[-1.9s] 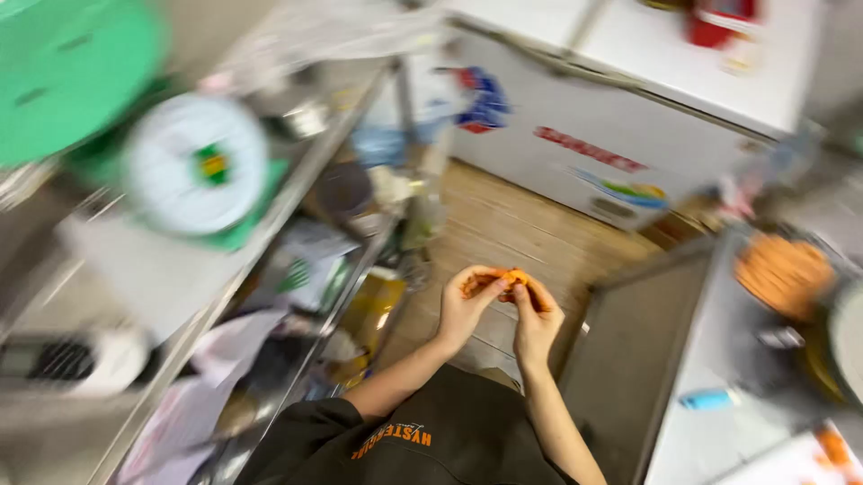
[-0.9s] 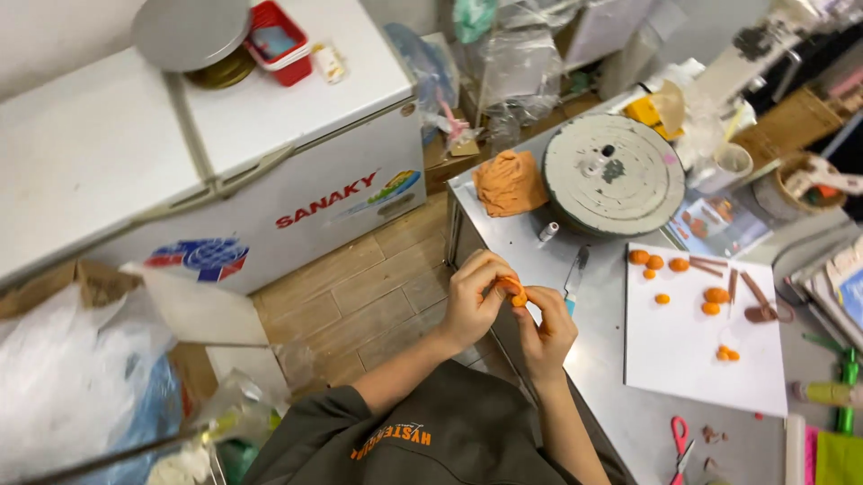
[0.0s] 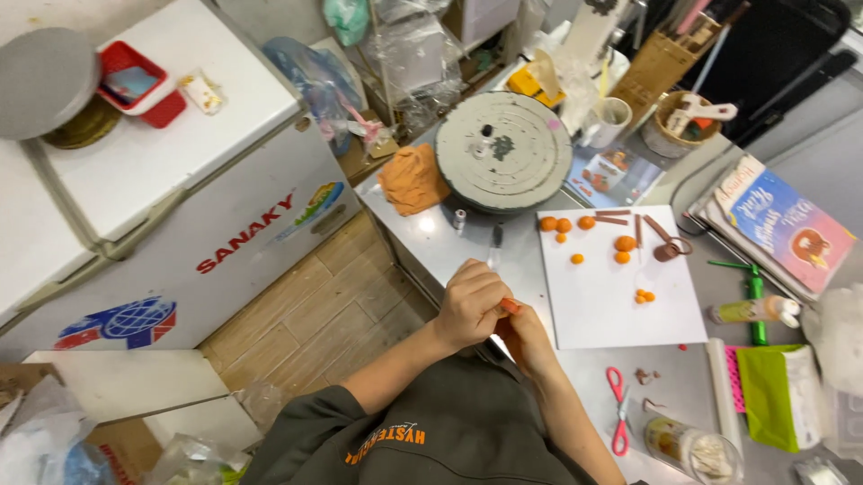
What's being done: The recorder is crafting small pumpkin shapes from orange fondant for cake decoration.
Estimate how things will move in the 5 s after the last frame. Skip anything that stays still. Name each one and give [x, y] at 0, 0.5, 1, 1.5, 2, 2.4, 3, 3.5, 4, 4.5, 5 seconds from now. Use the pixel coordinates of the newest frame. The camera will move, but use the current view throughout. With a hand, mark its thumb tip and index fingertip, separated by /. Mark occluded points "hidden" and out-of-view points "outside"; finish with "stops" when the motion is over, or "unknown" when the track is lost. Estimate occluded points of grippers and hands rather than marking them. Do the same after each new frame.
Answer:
piece of orange fondant: [510, 307] [583, 329] [584, 314] [585, 307] [614, 345] [620, 359] hidden hidden hidden hidden hidden
left hand: [504, 300]/[500, 302] [593, 345]/[614, 323] [591, 304]/[588, 303] [595, 284]/[599, 224] [635, 342]/[649, 276] [630, 362]/[663, 305] [641, 360]/[647, 292] [643, 374]/[658, 283] [629, 393]/[665, 306] [636, 348]/[636, 279] [644, 338]/[614, 237]
right hand: [526, 309]/[489, 312] [606, 331]/[583, 324] [615, 334]/[556, 322] [594, 301]/[568, 306] [652, 328]/[607, 265] [710, 358]/[671, 277] [614, 359]/[629, 280] [636, 362]/[622, 286] [689, 365]/[681, 279] [698, 380]/[666, 277] [608, 349]/[622, 294]

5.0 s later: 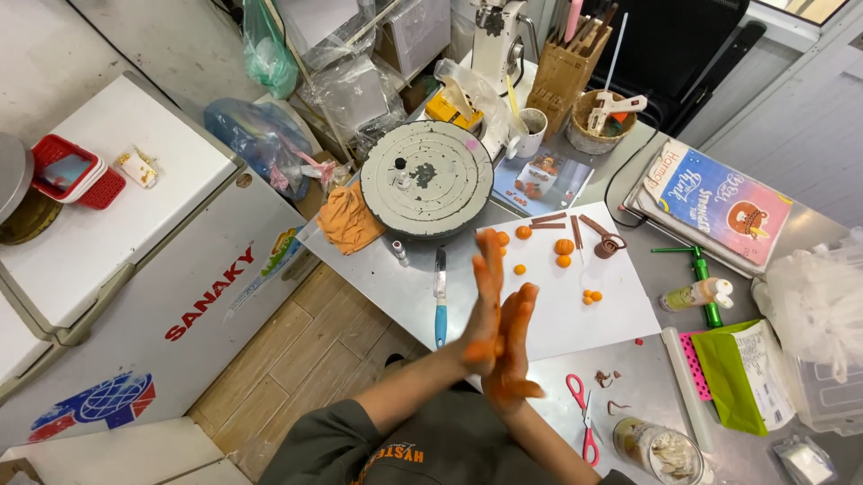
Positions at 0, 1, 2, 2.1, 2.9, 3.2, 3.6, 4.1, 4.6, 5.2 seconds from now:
piece of orange fondant: hidden [534, 344] [540, 342] [544, 345] [514, 301] [509, 308] [500, 289] [500, 310] [530, 327] [500, 317]
left hand: [518, 350]/[475, 255] [560, 348]/[558, 273] [541, 376]/[548, 299] [538, 366]/[557, 307] [499, 286]/[526, 306] [507, 295]/[522, 302] [488, 275]/[505, 277] [510, 308]/[494, 310] [514, 324]/[530, 319] [500, 303]/[509, 305]
right hand: [512, 361]/[529, 301] [576, 377]/[560, 285] [652, 344]/[662, 272] [659, 335]/[659, 267] [521, 309]/[520, 292] [539, 310]/[543, 277] [485, 312]/[509, 272] [478, 338]/[507, 281] [507, 326]/[529, 278] [489, 350]/[527, 274]

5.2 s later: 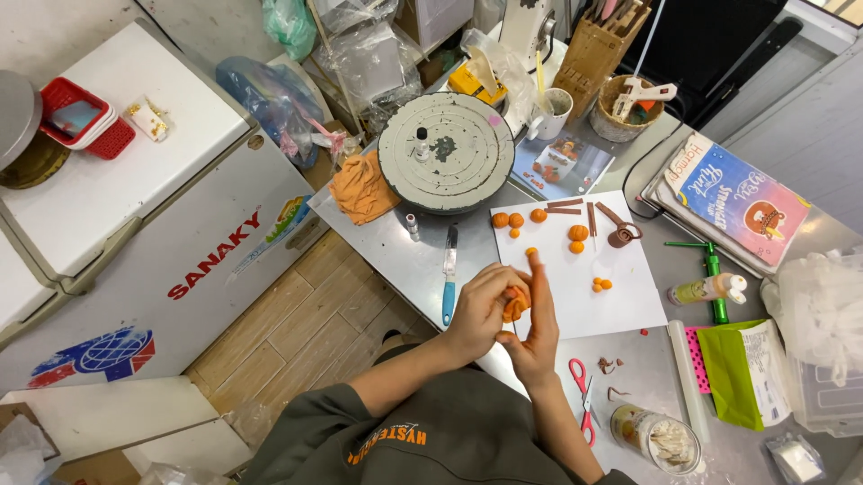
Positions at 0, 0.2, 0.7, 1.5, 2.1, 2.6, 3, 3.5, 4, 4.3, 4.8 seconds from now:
piece of orange fondant: [515, 304] [507, 314] [564, 294] [523, 294] [506, 292] [529, 298] [516, 300] [509, 283] [521, 296] [521, 315] [517, 309]
left hand: [515, 290]/[524, 293] [523, 285]/[514, 299] [533, 328]/[520, 310] [515, 279]/[521, 280] [493, 287]/[500, 286] [521, 312]/[526, 297] [515, 305]/[513, 302] [495, 273]/[499, 269] [518, 289]/[529, 278] [526, 303]/[552, 289] [521, 310]/[527, 307]
right hand: [503, 336]/[545, 263] [486, 320]/[516, 276] [592, 290]/[551, 298] [539, 296]/[517, 288] [496, 310]/[506, 291] [525, 306]/[537, 272] [517, 298]/[521, 293] [494, 297]/[511, 266] [529, 297]/[532, 279] [529, 314]/[502, 318] [540, 317]/[512, 328]

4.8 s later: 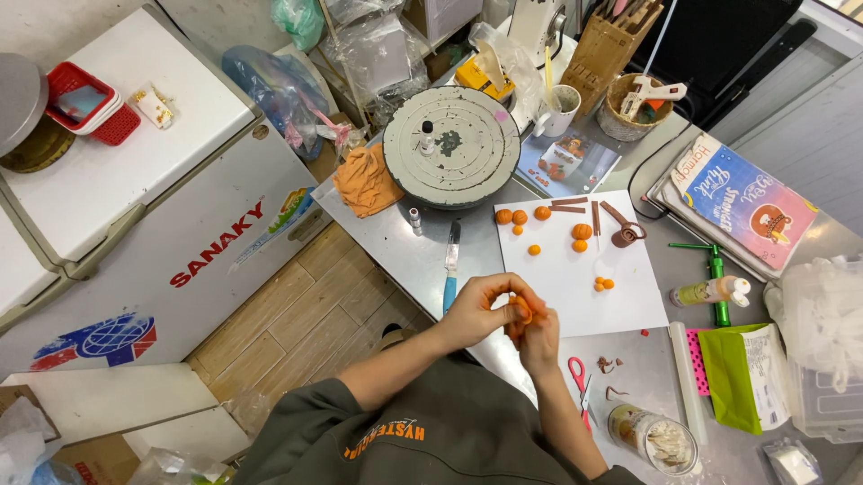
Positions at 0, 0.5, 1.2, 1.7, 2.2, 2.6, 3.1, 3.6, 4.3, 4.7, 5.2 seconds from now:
piece of orange fondant: [523, 309] [547, 302] [523, 304] [532, 303] [548, 300] [522, 305] [486, 272] [371, 220] [297, 222] [323, 242] [359, 248]
left hand: [528, 310]/[533, 307] [533, 329]/[556, 287] [519, 297]/[523, 301] [534, 312]/[512, 311] [526, 332]/[528, 265] [520, 313]/[544, 274] [477, 250]/[485, 246] [355, 228]/[359, 210] [281, 214]/[301, 213] [315, 242]/[331, 233] [362, 250]/[370, 236]
right hand: [545, 317]/[517, 328] [558, 308]/[531, 310] [530, 298]/[532, 320] [548, 308]/[530, 315] [562, 296]/[549, 323] [540, 314]/[514, 324] [506, 276]/[485, 299] [414, 225]/[416, 207] [423, 244]/[443, 228] [408, 231]/[423, 215] [560, 266]/[563, 261]

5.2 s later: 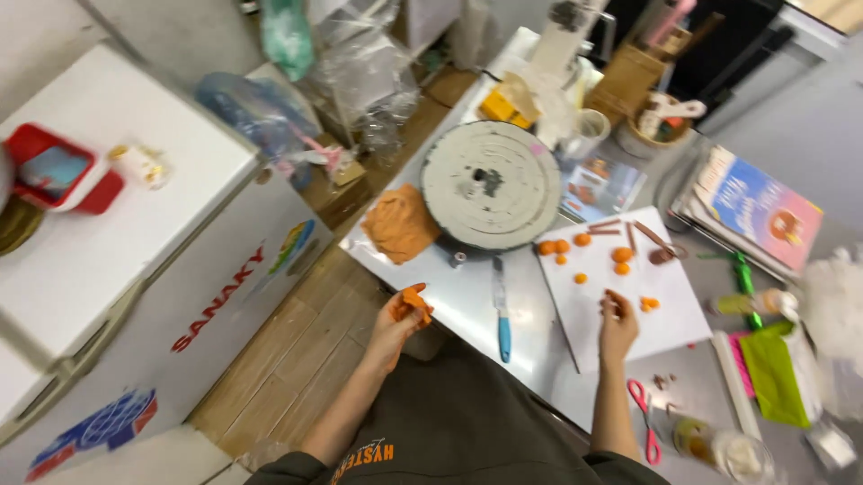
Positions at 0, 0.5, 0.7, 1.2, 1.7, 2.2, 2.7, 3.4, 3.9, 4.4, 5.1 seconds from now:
piece of orange fondant: [415, 304] [513, 326] [510, 320] [394, 394] outside outside outside outside outside [512, 455] [552, 451]
dark red food coloring bottle with white cap: hidden hidden hidden outside hidden hidden hidden outside outside [582, 479] [621, 479]
left hand: [421, 307]/[423, 289] [517, 310]/[517, 334] [507, 315]/[513, 327] [391, 401]/[399, 403] outside outside outside outside outside [518, 470]/[516, 411] [546, 457]/[541, 432]
right hand: [608, 299]/[608, 292] [529, 364]/[541, 303] [505, 332]/[498, 303] [404, 413]/[383, 385] outside outside outside outside outside [571, 479]/[563, 450] [613, 446]/[601, 409]

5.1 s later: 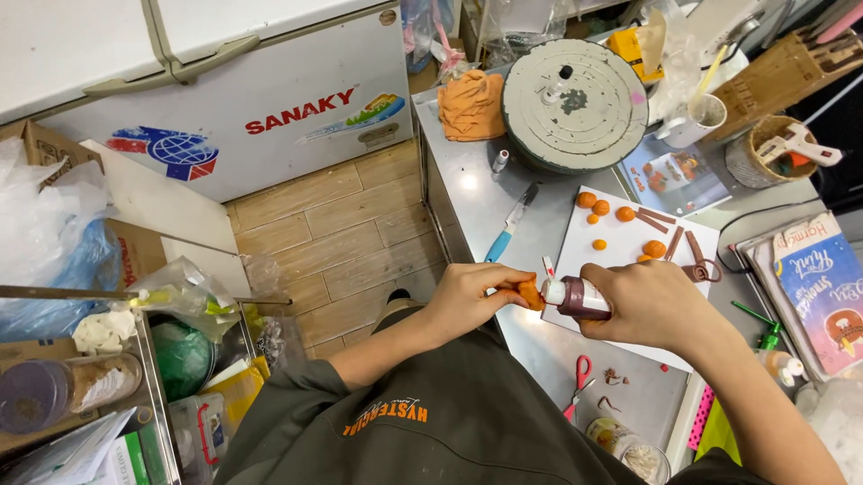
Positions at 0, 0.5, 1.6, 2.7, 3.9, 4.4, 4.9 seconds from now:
piece of orange fondant: [530, 294] [516, 279] [287, 357] [195, 374] [468, 260] [457, 233] [430, 179]
dark red food coloring bottle with white cap: [583, 298] [562, 282] [200, 346] hidden outside hidden hidden
left hand: [522, 296]/[530, 274] [506, 284]/[507, 262] [289, 371]/[273, 350] [198, 385]/[178, 371] [463, 279]/[470, 240] [449, 228]/[456, 221] [419, 191]/[432, 173]
right hand: [585, 319]/[592, 289] [564, 308]/[574, 271] [254, 336]/[235, 309] [222, 360]/[212, 364] [483, 260]/[474, 255] [477, 232]/[477, 232] [446, 190]/[446, 177]

